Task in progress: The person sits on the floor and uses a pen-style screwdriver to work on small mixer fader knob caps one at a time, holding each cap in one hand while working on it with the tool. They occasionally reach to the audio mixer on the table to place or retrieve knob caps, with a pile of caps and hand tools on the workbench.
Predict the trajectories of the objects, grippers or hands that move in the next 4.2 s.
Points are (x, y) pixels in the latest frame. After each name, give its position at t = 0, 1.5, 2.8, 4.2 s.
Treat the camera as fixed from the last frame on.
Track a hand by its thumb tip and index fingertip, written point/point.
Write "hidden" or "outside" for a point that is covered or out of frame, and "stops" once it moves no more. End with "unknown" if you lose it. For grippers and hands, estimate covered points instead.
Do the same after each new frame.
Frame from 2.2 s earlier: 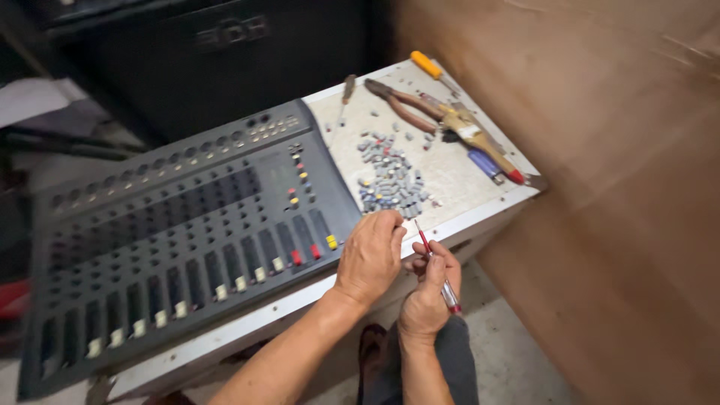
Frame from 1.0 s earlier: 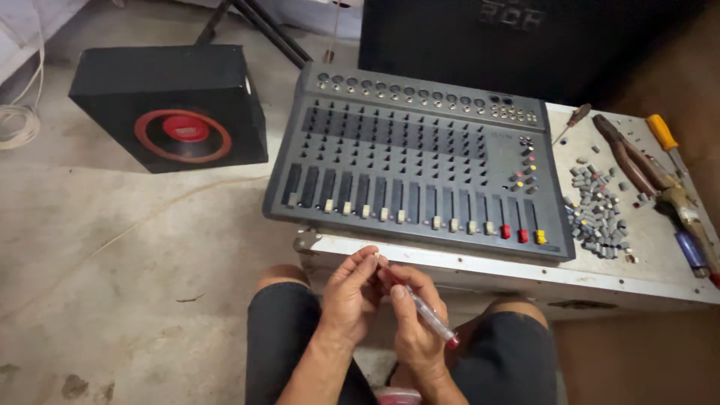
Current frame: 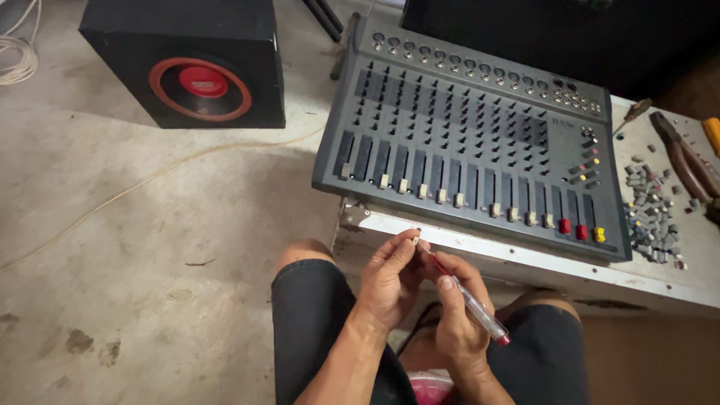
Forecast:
right hand: (447, 279)/(443, 257) (442, 278)/(436, 260) (444, 270)/(437, 259) (432, 277)/(430, 262)

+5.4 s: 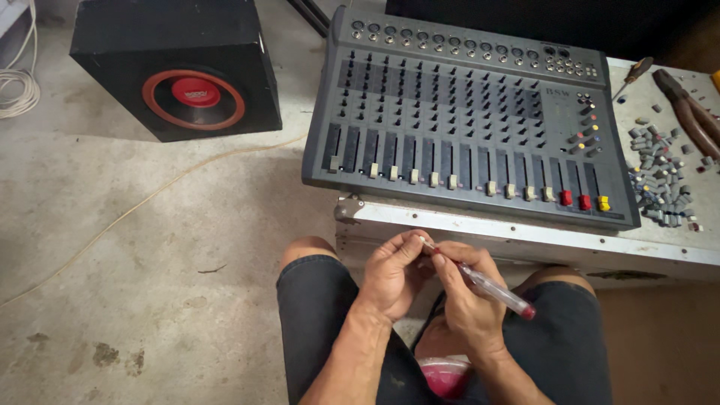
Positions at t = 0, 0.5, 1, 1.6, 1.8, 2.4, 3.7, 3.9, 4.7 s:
clear pen-style screwdriver with red ends: (485, 282) (505, 281) (506, 272) (512, 275) (511, 274) (507, 275) (500, 287) stops
small white-topped knob cap: (422, 239) (420, 235) (424, 237) (435, 241) (436, 242) (439, 245) (429, 243) stops
right hand: (440, 259)/(444, 254) (455, 257)/(464, 258) (452, 254)/(458, 247) (456, 254)/(465, 251) (456, 255)/(465, 251) (454, 254)/(461, 251) (446, 262)/(454, 256) stops

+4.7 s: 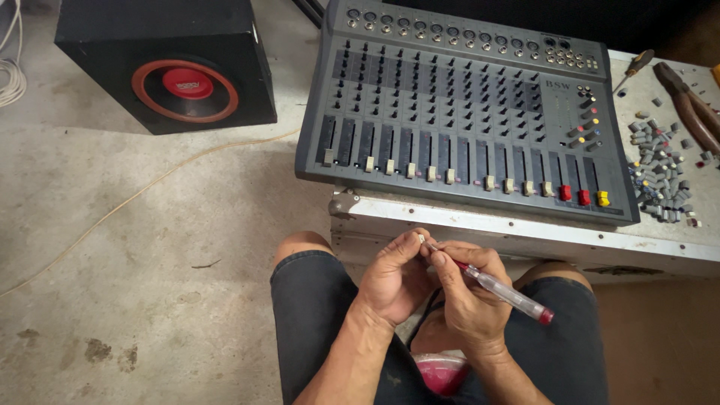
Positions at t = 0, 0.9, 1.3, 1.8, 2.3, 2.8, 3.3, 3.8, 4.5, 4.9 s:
clear pen-style screwdriver with red ends: (493, 285) (480, 292) (476, 291) (493, 282) (494, 281) (499, 274) (499, 277) (505, 277) (501, 273) (509, 260)
right hand: (439, 258)/(448, 256) (433, 257)/(442, 252) (431, 255)/(440, 251) (443, 252)/(451, 249) (442, 252)/(450, 248) (448, 253)/(455, 251) (446, 254)/(454, 250) (453, 254)/(461, 251) (447, 252)/(455, 248) (462, 245)/(462, 245)

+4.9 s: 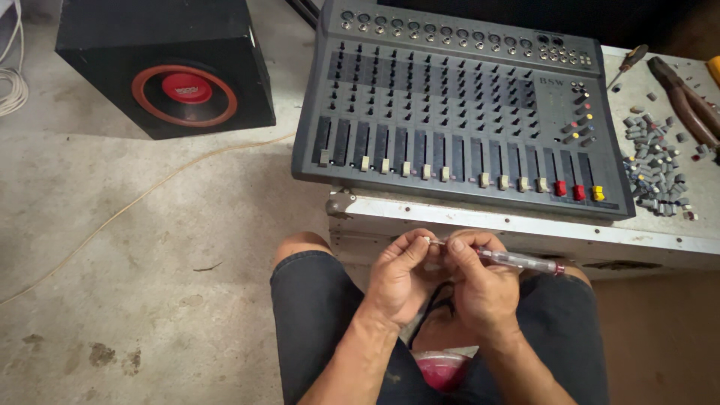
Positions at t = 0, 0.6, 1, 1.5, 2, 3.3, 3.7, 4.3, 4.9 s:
clear pen-style screwdriver with red ends: (504, 258) (502, 277) (485, 283) (478, 285) (474, 286) (469, 287) (468, 287) (466, 283) (471, 288)
small white-topped knob cap: (426, 239) (412, 230) (420, 233) (422, 234) (423, 235) (415, 235) (418, 235) (420, 237) (410, 232)
left hand: (420, 241)/(427, 240) (406, 230)/(415, 231) (410, 235)/(420, 236) (413, 234)/(422, 234) (413, 235)/(424, 234) (405, 233)/(416, 234) (408, 234)/(418, 235) (411, 235)/(422, 237) (403, 232)/(412, 233)
right hand: (457, 243)/(458, 243) (452, 247)/(461, 244) (443, 255)/(449, 247) (436, 259)/(441, 250) (435, 258)/(438, 249) (428, 260)/(434, 251) (427, 260)/(434, 250) (427, 262)/(433, 247) (435, 260)/(434, 254)

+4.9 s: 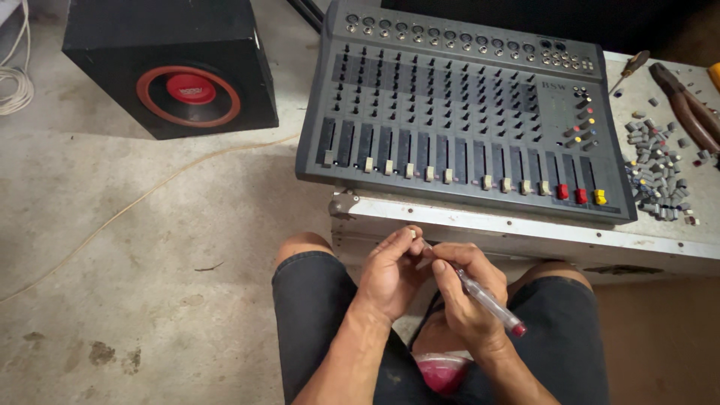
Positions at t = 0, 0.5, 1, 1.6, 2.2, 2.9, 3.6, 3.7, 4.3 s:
small white-topped knob cap: (413, 233) (419, 233) (427, 237) (436, 245) stops
left hand: (405, 233)/(415, 234) (408, 235)/(421, 228) (419, 242)/(426, 230) (425, 250)/(433, 234) (433, 249)/(436, 243) (433, 246)/(439, 243) (434, 248)/(438, 244) (435, 246)/(438, 240) (428, 246)/(431, 242)
right hand: (439, 261)/(438, 254) (441, 260)/(439, 248) (445, 252)/(449, 239) (444, 253)/(448, 239) (448, 254)/(454, 246) (451, 254)/(457, 245) stops

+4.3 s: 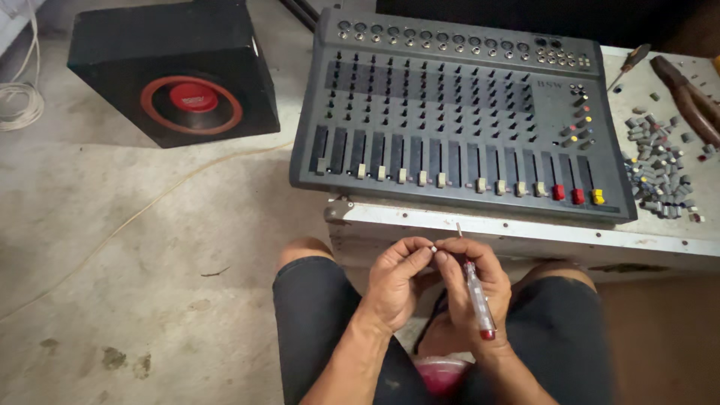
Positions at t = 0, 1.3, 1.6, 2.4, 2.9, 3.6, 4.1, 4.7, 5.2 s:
clear pen-style screwdriver with red ends: (474, 287) hidden (620, 265) (495, 245) (499, 247) (488, 249) (490, 247) (484, 247) (525, 250)
small white-topped knob cap: (433, 249) (441, 217) (405, 186) hidden hidden hidden hidden hidden hidden
left hand: (423, 250)/(427, 247) (432, 219)/(439, 212) (402, 189)/(402, 184) (390, 173)/(392, 172) (386, 168)/(389, 172) (393, 190)/(396, 175) (381, 197)/(395, 183) (386, 199)/(395, 180) (476, 243)/(485, 220)
right hand: (444, 258)/(449, 245) outside/(696, 228) (598, 211)/(564, 199) (472, 214)/(449, 211) (476, 215)/(451, 213) (463, 219)/(443, 218) (469, 218)/(446, 216) (462, 217)/(440, 217) (501, 219)/(499, 213)

